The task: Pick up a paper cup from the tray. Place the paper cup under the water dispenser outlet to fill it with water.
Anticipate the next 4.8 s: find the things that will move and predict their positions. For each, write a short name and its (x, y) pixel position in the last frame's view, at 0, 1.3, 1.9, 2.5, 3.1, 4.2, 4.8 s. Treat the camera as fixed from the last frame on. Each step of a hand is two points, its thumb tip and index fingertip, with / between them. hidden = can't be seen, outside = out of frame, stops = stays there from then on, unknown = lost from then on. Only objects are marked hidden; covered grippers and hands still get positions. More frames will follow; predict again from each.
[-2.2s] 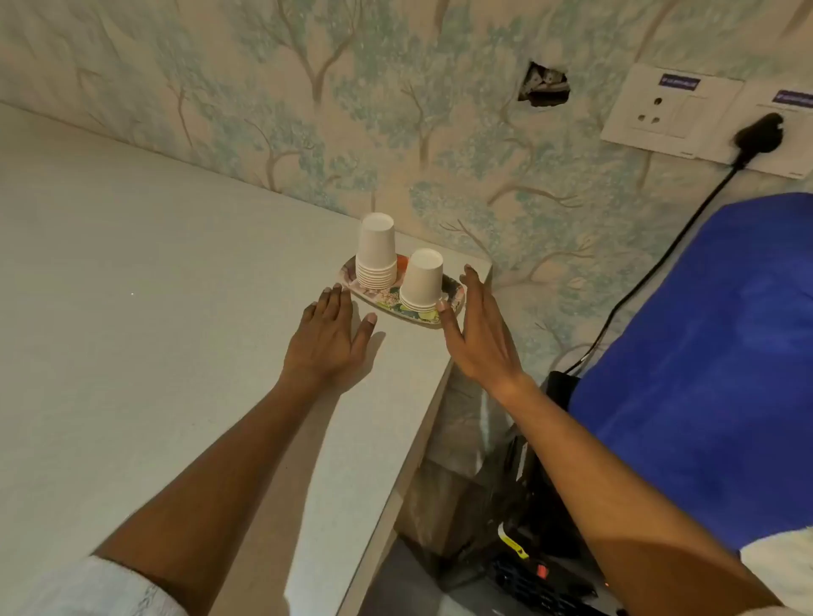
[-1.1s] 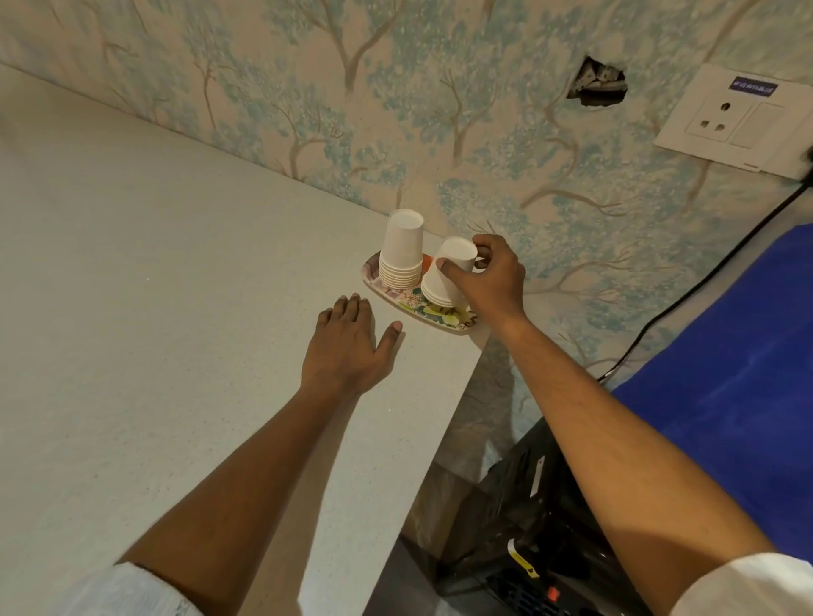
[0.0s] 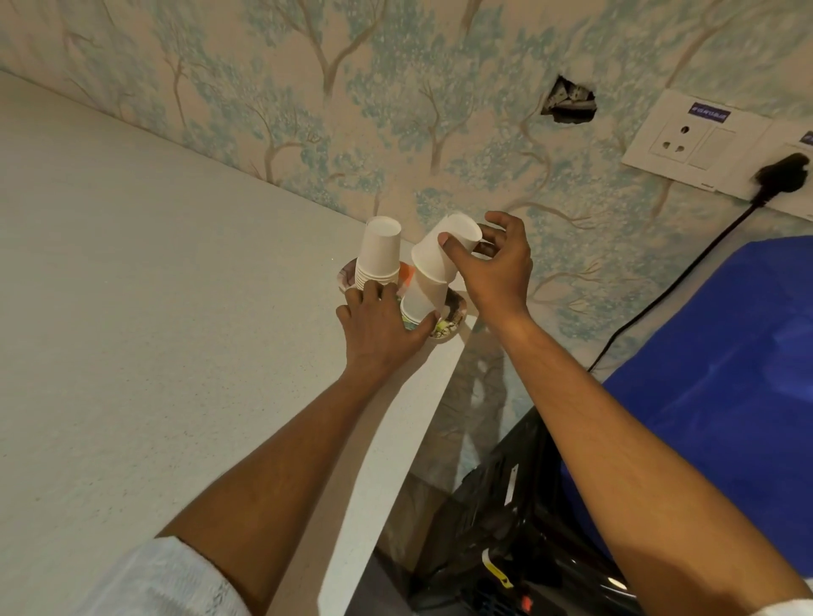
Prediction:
white paper cup: (446, 246) (566, 390) (612, 428) (635, 517) outside outside outside
left hand: (434, 314)/(394, 286) (601, 424)/(554, 358) (603, 484)/(576, 403) (592, 475)/(572, 493) (679, 605)/(644, 594) outside outside
right hand: (445, 238)/(485, 218) (587, 413)/(590, 384) (580, 435)/(623, 392) (599, 526)/(638, 478) outside/(725, 599) outside outside

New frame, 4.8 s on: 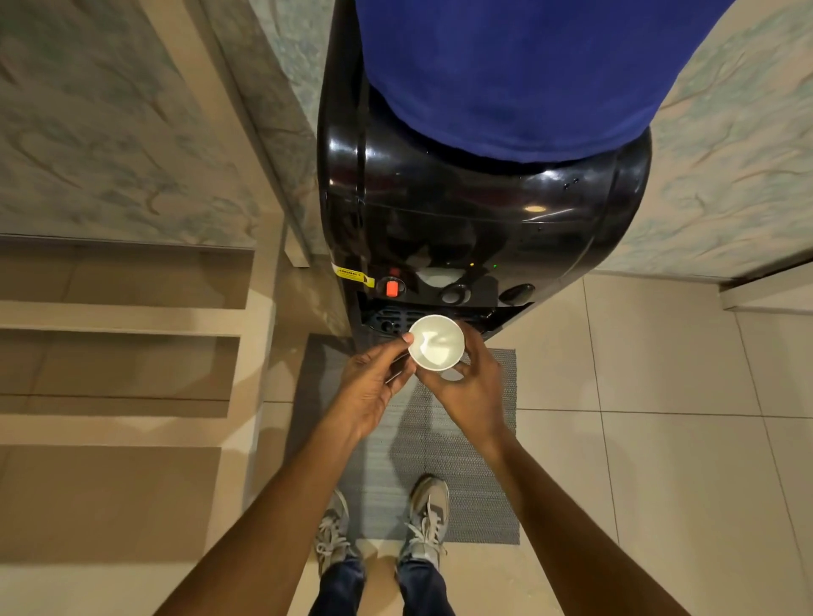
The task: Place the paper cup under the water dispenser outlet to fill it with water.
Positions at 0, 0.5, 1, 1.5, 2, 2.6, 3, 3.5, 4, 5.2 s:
white paper cup: (436, 344) (443, 326) (455, 315) stops
left hand: (413, 340)/(416, 340) (431, 321)/(418, 322) (443, 303)/(436, 298) (447, 288)/(437, 299) (446, 288)/(434, 300) stops
right hand: (414, 361)/(445, 322) (421, 339)/(449, 311) (425, 319)/(447, 300) stops

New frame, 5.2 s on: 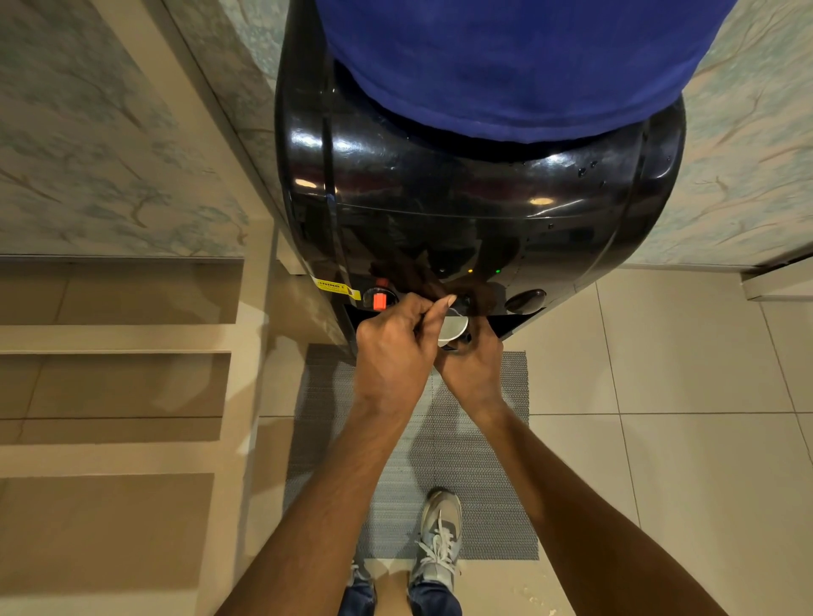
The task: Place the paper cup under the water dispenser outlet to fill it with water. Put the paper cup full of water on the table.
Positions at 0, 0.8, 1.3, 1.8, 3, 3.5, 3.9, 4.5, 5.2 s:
white paper cup: (452, 328) (453, 328) (453, 332) (453, 334) (411, 366) (402, 363) (352, 367) outside hidden
left hand: (440, 303)/(427, 316) (439, 309)/(429, 318) (441, 316)/(430, 321) (441, 316)/(430, 321) (371, 339)/(398, 353) (373, 344)/(393, 356) (310, 348)/(340, 359) unknown
right hand: (418, 332)/(448, 303) (418, 335)/(445, 305) (419, 339)/(446, 317) (418, 343)/(446, 321) (389, 386)/(421, 342) (380, 385)/(411, 340) (324, 401)/(356, 338) unknown

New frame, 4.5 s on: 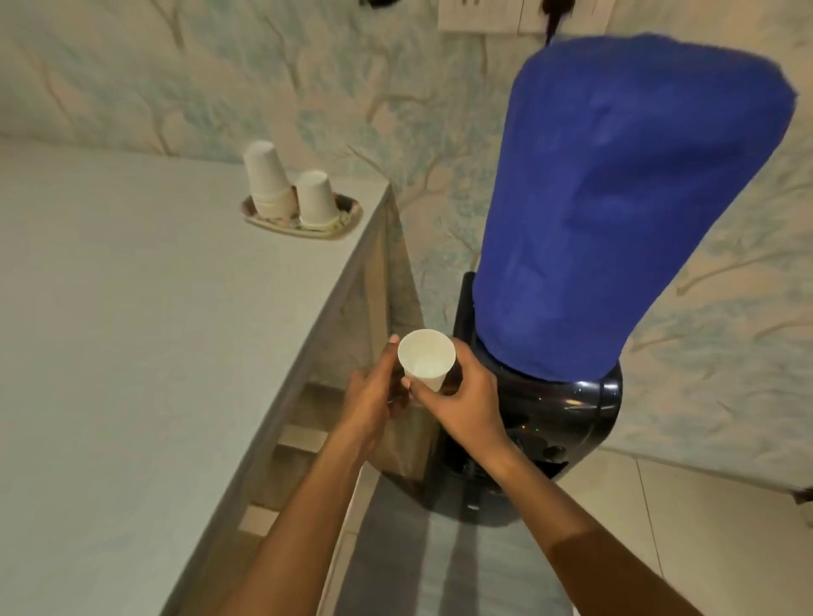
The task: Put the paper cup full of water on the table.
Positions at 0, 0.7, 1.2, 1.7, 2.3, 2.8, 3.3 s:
white paper cup: (426, 361) (373, 284) (227, 287) (124, 314) (133, 327) (116, 327) (108, 331)
left hand: (398, 337)/(415, 357) (335, 259)/(359, 288) (171, 271)/(200, 283) (71, 306)/(104, 317) (73, 324)/(108, 331) (54, 326)/(83, 333) (28, 328)/(55, 350)
right hand: (404, 377)/(431, 336) (346, 306)/(377, 258) (189, 313)/(225, 262) (85, 344)/(124, 292) (113, 364)/(144, 303) (110, 366)/(135, 313) (126, 366)/(147, 306)

